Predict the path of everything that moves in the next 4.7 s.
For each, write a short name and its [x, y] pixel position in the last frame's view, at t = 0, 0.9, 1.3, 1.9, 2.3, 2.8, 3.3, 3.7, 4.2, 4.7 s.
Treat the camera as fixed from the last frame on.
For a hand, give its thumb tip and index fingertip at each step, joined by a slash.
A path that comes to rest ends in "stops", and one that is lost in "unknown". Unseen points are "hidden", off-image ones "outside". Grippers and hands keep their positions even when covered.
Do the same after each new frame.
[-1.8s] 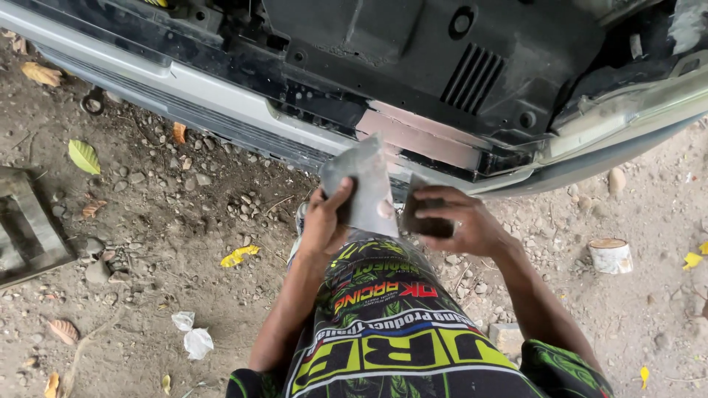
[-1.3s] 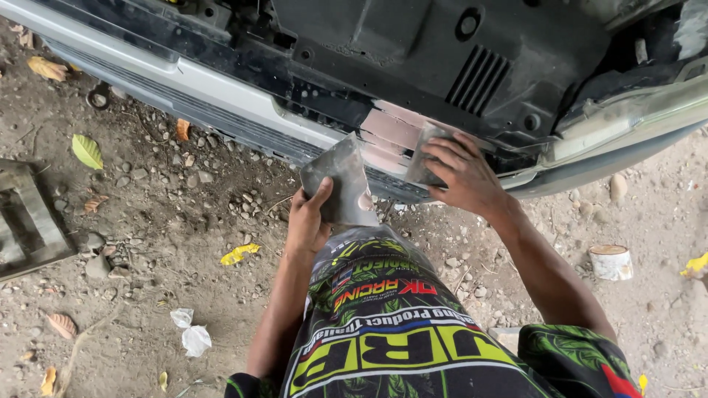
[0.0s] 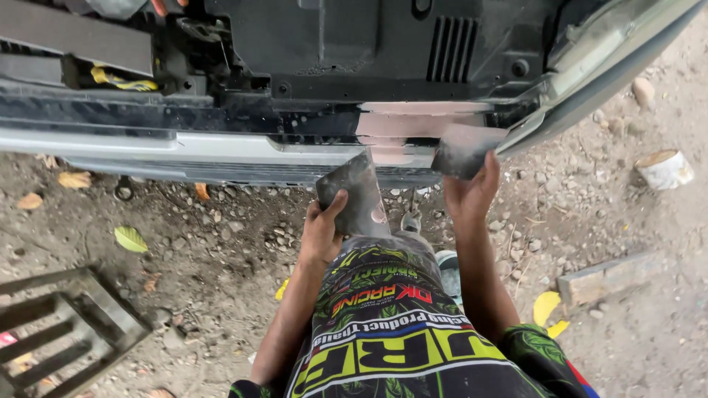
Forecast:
large metal putty scraper: [354, 196] [348, 202] [355, 204] [358, 203] [359, 202] [359, 201] [394, 203] [400, 211] [364, 204] [364, 201]
small metal putty spreader: [467, 150] [440, 126] [422, 126] [440, 123] [463, 122] [485, 114] [481, 151] [473, 159] [425, 141] [446, 132]
left hand: [342, 192]/[340, 195] [335, 197]/[340, 197] [342, 202]/[344, 201] [346, 200]/[350, 195] [347, 200]/[349, 198] [348, 201]/[350, 198] [384, 201]/[382, 200] [385, 209]/[391, 203] [354, 203]/[357, 203] [354, 202]/[357, 202]
right hand: [491, 152]/[475, 132] [435, 132]/[438, 123] [430, 129]/[429, 120] [447, 127]/[449, 119] [464, 124]/[471, 115] [486, 120]/[492, 112] [486, 170]/[487, 152] [480, 173]/[479, 166] [433, 140]/[433, 135] [453, 132]/[453, 130]

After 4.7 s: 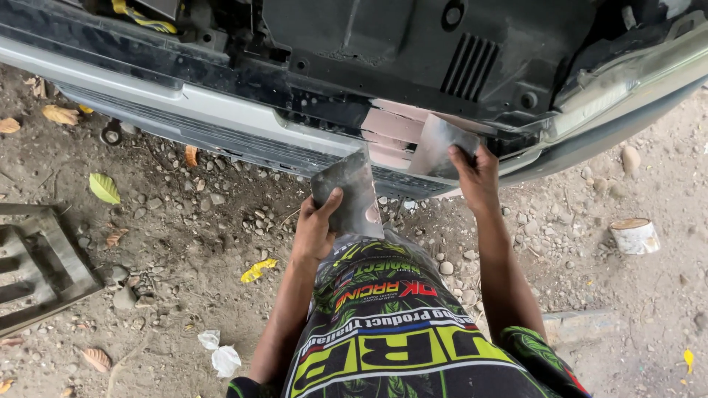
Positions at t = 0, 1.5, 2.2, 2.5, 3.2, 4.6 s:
large metal putty scraper: [348, 193] [347, 192] [346, 193] [347, 193] [349, 196] [401, 208]
small metal putty spreader: [444, 148] [406, 153] [429, 146] [439, 149] [466, 167] [430, 206]
left hand: [338, 191]/[343, 193] [337, 188]/[344, 186] [335, 188]/[342, 190] [337, 187]/[343, 190] [339, 188]/[347, 189] [404, 217]/[393, 232]
right hand: [451, 149]/[452, 148] [420, 160]/[421, 150] [442, 151]/[445, 144] [454, 155]/[455, 147] [480, 177]/[483, 167] [426, 232]/[418, 219]

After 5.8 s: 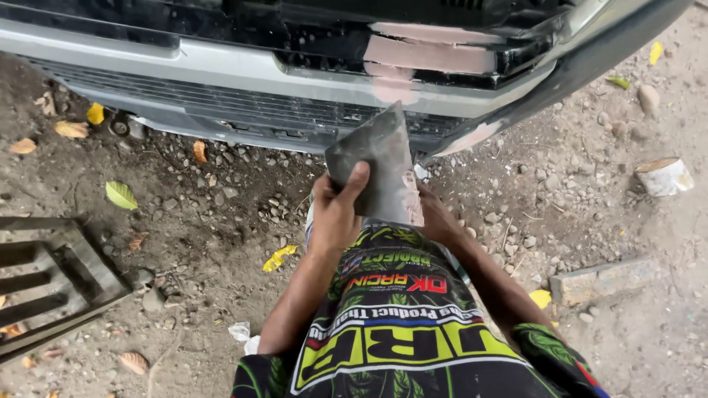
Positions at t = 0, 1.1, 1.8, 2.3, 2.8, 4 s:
large metal putty scraper: [377, 166] [332, 170] [325, 171] [362, 179] [331, 177] [276, 72]
small metal putty spreader: hidden [484, 77] [447, 78] [420, 162] [466, 110] [382, 25]
left hand: [361, 168]/[366, 174] [323, 164]/[328, 169] [317, 167]/[322, 164] [350, 172]/[361, 173] [322, 171]/[327, 172] [258, 85]/[262, 66]
right hand: [399, 212]/[392, 195] [480, 87]/[502, 83] [446, 91]/[464, 84] [421, 172]/[423, 144] [465, 123]/[488, 111] [397, 30]/outside

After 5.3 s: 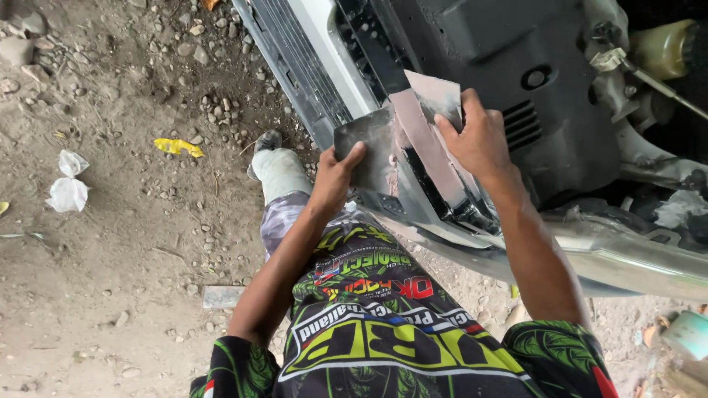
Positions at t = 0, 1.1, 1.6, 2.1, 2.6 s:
large metal putty scraper: [368, 150] [370, 155] [368, 166] [313, 163] [236, 109]
small metal putty spreader: [437, 99] [450, 116] [518, 134] [363, 212] [333, 213]
left hand: [360, 145]/[365, 148] [361, 147]/[368, 148] [360, 155]/[367, 156] [302, 158]/[316, 155] [229, 125]/[234, 117]
right hand: [436, 117]/[456, 103] [453, 133]/[471, 123] [486, 152]/[508, 138] [361, 221]/[371, 209] [326, 211]/[336, 206]

